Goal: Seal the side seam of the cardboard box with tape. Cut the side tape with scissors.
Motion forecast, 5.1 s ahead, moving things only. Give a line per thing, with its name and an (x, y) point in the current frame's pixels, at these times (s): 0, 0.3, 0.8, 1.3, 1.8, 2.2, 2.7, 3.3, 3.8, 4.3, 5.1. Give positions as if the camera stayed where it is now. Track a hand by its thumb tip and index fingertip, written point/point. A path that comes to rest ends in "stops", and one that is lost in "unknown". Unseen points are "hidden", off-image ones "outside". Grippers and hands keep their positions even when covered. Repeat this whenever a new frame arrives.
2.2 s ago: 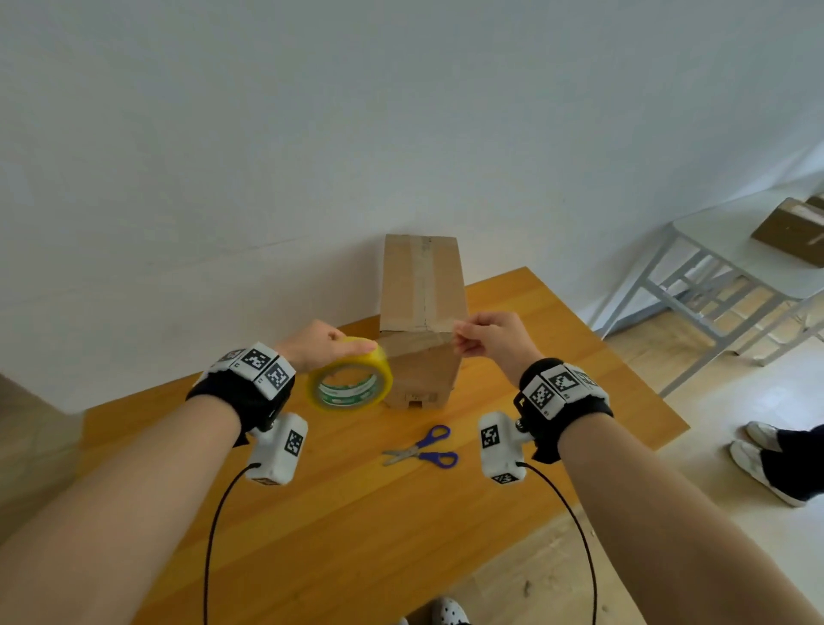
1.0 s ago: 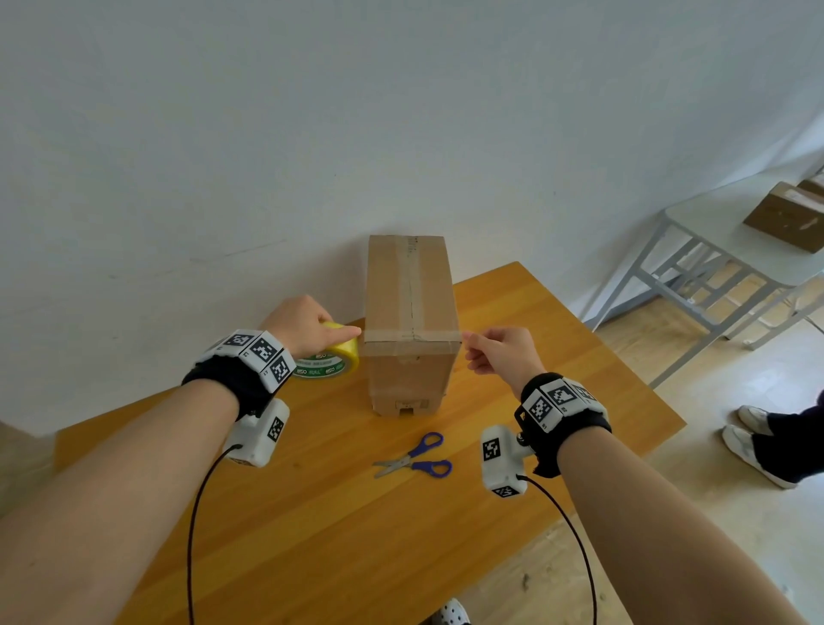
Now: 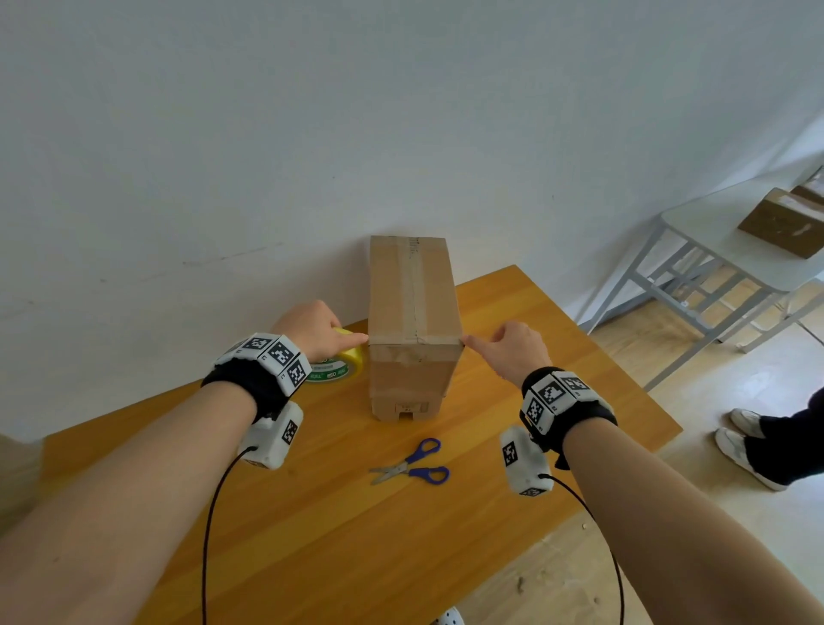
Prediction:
yellow tape roll: (331, 361) (332, 364) (325, 364) (311, 364) (308, 371) (308, 377) (310, 379) (301, 384) (299, 387) (291, 388) (295, 379)
blue-handled scissors: (407, 465) (407, 465) (407, 465) (407, 465) (407, 465) (407, 466) (404, 466) (395, 468) (377, 450) (343, 410) (349, 393)
left hand: (369, 337)/(328, 348) (360, 332)/(331, 352) (345, 335)/(332, 356) (342, 346)/(343, 335) (338, 348)/(340, 339) (327, 360)/(335, 346) (327, 359)/(336, 346) (321, 362)/(328, 349) (322, 364)/(327, 351) (326, 365)/(319, 354) (329, 359)/(324, 347)
right hand: (465, 331)/(490, 349) (397, 346)/(395, 306) (382, 371)/(358, 329) (389, 371)/(369, 319) (415, 434)/(415, 425) (431, 463)/(422, 442) (428, 464)/(426, 451) (422, 468)/(421, 459) (367, 470)/(381, 461) (330, 423)/(337, 433) (343, 408)/(349, 418)

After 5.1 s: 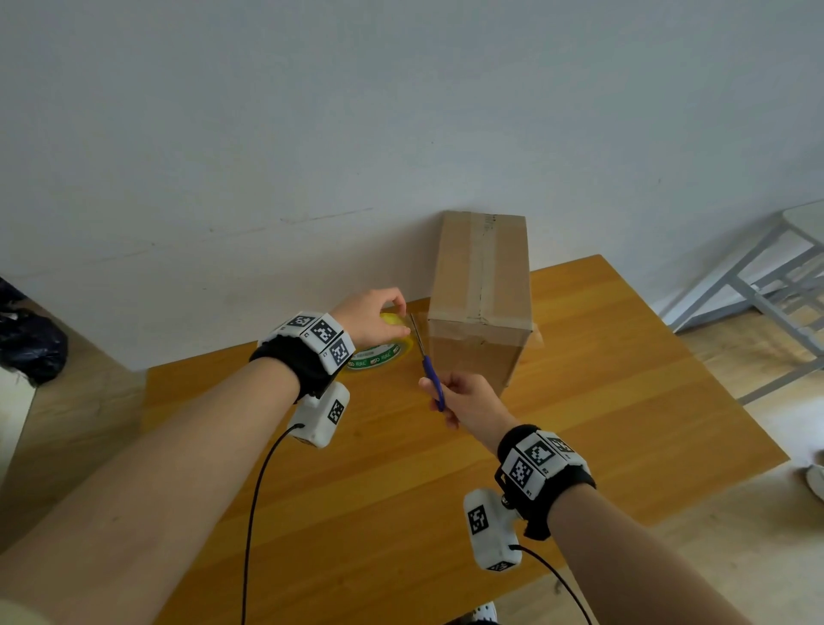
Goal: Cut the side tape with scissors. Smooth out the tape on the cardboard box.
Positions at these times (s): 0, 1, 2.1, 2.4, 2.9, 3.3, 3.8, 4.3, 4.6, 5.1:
yellow tape roll: (376, 344) (357, 375) (370, 419) stops
blue-handled scissors: (427, 365) (438, 365) (441, 369) (440, 368) (430, 406) (449, 434) (448, 442) stops
left hand: (411, 328)/(405, 316) (375, 375)/(372, 371) (383, 385)/(397, 371) (400, 317)/(432, 289) (399, 318)/(441, 306) (411, 316)/(442, 304) (428, 318)/(438, 297) (429, 321)/(431, 299) (427, 310)/(431, 296) (431, 316)/(433, 298)
right hand: (421, 379)/(424, 390) (431, 382)/(439, 393) (428, 386)/(451, 396) (426, 388)/(447, 394) (416, 411)/(451, 431) (470, 445)/(474, 444) (468, 455)/(465, 450) (514, 389)/(509, 386) (567, 332)/(541, 351) (542, 335)/(535, 340)

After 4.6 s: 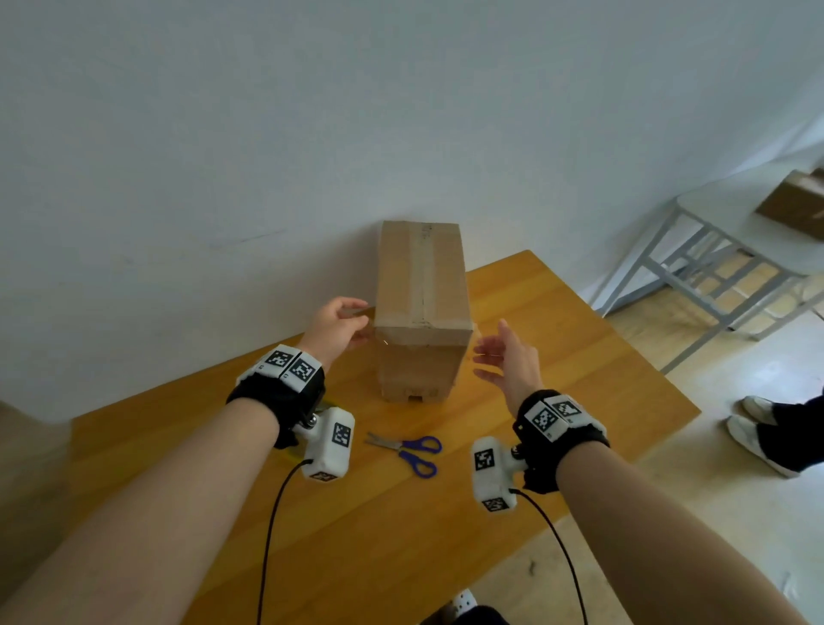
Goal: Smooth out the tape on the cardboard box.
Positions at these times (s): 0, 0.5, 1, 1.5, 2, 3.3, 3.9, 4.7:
left hand: (366, 319)/(369, 306) (371, 325)/(371, 307) (363, 327)/(364, 312) (376, 324)/(374, 317) (378, 321)/(375, 313) (393, 328)/(400, 307) (366, 338)/(389, 311) (384, 329)/(391, 310)
right hand: (499, 325)/(478, 345) (477, 331)/(471, 336) (473, 320)/(467, 338) (478, 337)/(476, 342) (476, 337)/(472, 341) (468, 330)/(465, 305) (496, 331)/(471, 313) (471, 334)/(476, 329)

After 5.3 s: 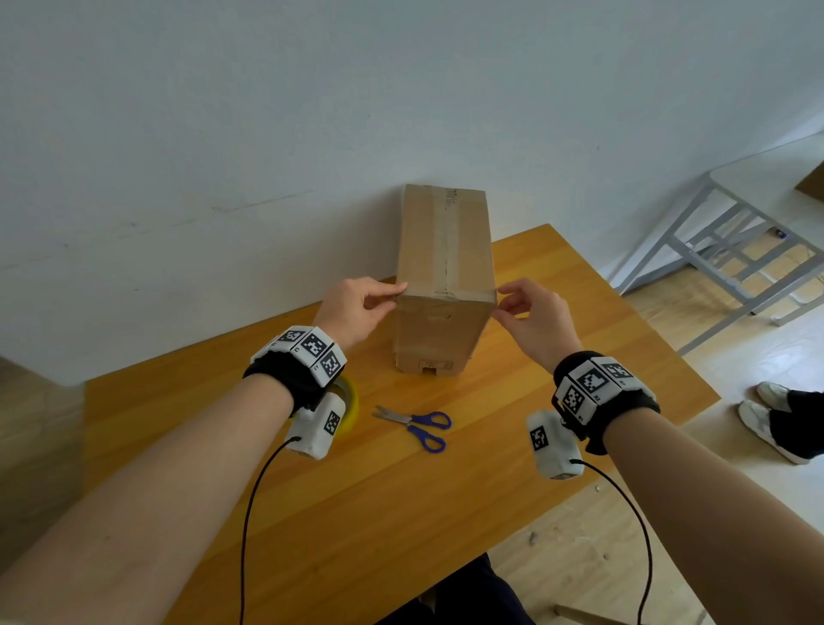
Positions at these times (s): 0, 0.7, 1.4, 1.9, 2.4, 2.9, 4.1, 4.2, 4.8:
taped cardboard box: (445, 277) (445, 277) (442, 273) (435, 270) (441, 269) (445, 270) (452, 266) (458, 267) (462, 266)
left hand: (394, 303)/(403, 281) (388, 295)/(400, 279) (398, 313)/(391, 283) (387, 303)/(387, 292) (386, 302)/(393, 299) (392, 309)/(391, 296) (410, 302)/(412, 287) (414, 301)/(415, 290) (425, 303)/(421, 296)
right hand: (493, 310)/(496, 293) (504, 308)/(494, 292) (472, 309)/(467, 277) (444, 302)/(449, 284) (451, 303)/(455, 284) (451, 304)/(454, 284) (425, 300)/(457, 285) (422, 300)/(443, 278) (489, 296)/(493, 253)

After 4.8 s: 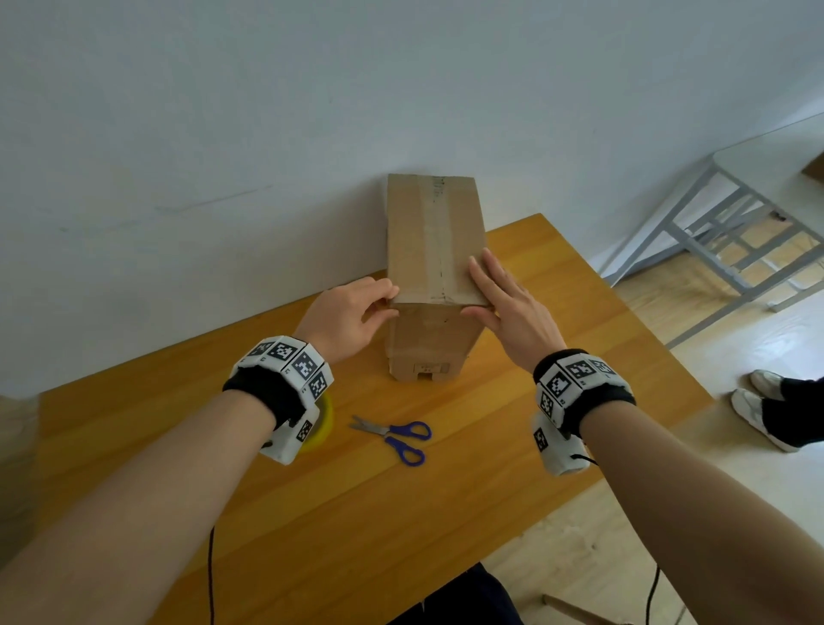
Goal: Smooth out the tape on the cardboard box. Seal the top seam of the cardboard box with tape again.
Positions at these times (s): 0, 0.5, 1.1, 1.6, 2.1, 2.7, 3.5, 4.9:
yellow tape roll: (310, 419) (310, 419) (310, 419) (310, 419) (310, 419) (310, 419) (310, 419) (292, 412)
taped cardboard box: (435, 274) (435, 275) (421, 278) (414, 278) (394, 276) (398, 282) (406, 280) (407, 281)
left hand: (396, 313)/(393, 304) (391, 310)/(391, 299) (458, 318)/(360, 278) (432, 341)/(362, 232) (372, 353)/(350, 214) (363, 320)/(356, 301) (382, 308)/(355, 265) (296, 429)/(298, 413)
right hand: (466, 305)/(473, 256) (479, 304)/(480, 260) (488, 320)/(460, 288) (485, 321)/(461, 204) (473, 324)/(415, 208) (416, 302)/(432, 227) (431, 289)/(434, 247) (347, 413)/(340, 389)

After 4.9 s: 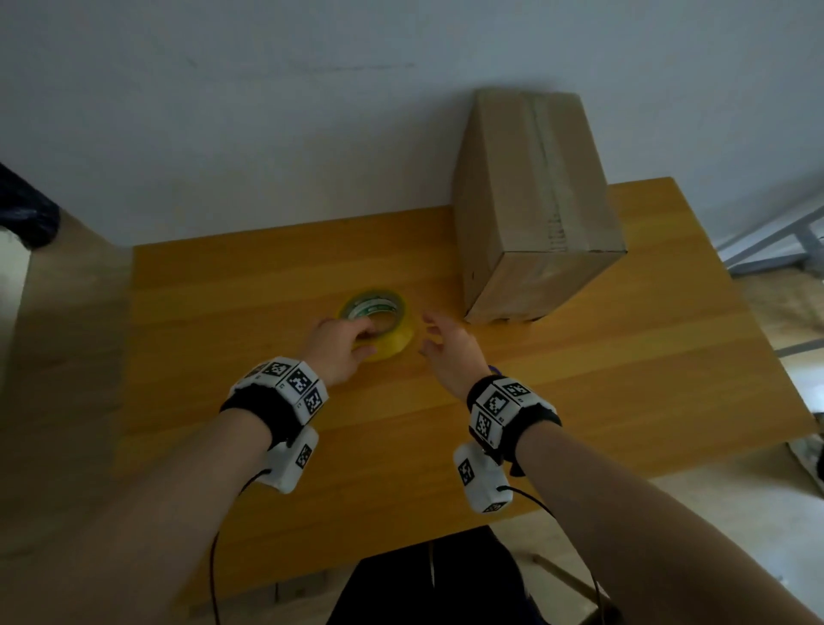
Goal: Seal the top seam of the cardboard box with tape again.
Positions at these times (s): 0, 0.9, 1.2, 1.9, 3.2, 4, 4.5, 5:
yellow tape roll: (377, 323) (411, 303) (425, 284) (405, 326) (455, 313) (456, 298) (458, 288) (461, 278)
left hand: (376, 341)/(379, 326) (402, 298)/(403, 282) (410, 272)/(410, 256) (432, 262)/(426, 259) (499, 267)/(481, 256) (491, 239)/(490, 254) (496, 242)/(482, 243) (498, 228)/(489, 233)
right hand: (427, 340)/(423, 314) (455, 269)/(458, 281) (466, 265)/(465, 273) (478, 265)/(479, 265) (632, 247)/(624, 254) (644, 243)/(636, 250) (640, 256)/(636, 260) (642, 251)/(637, 254)

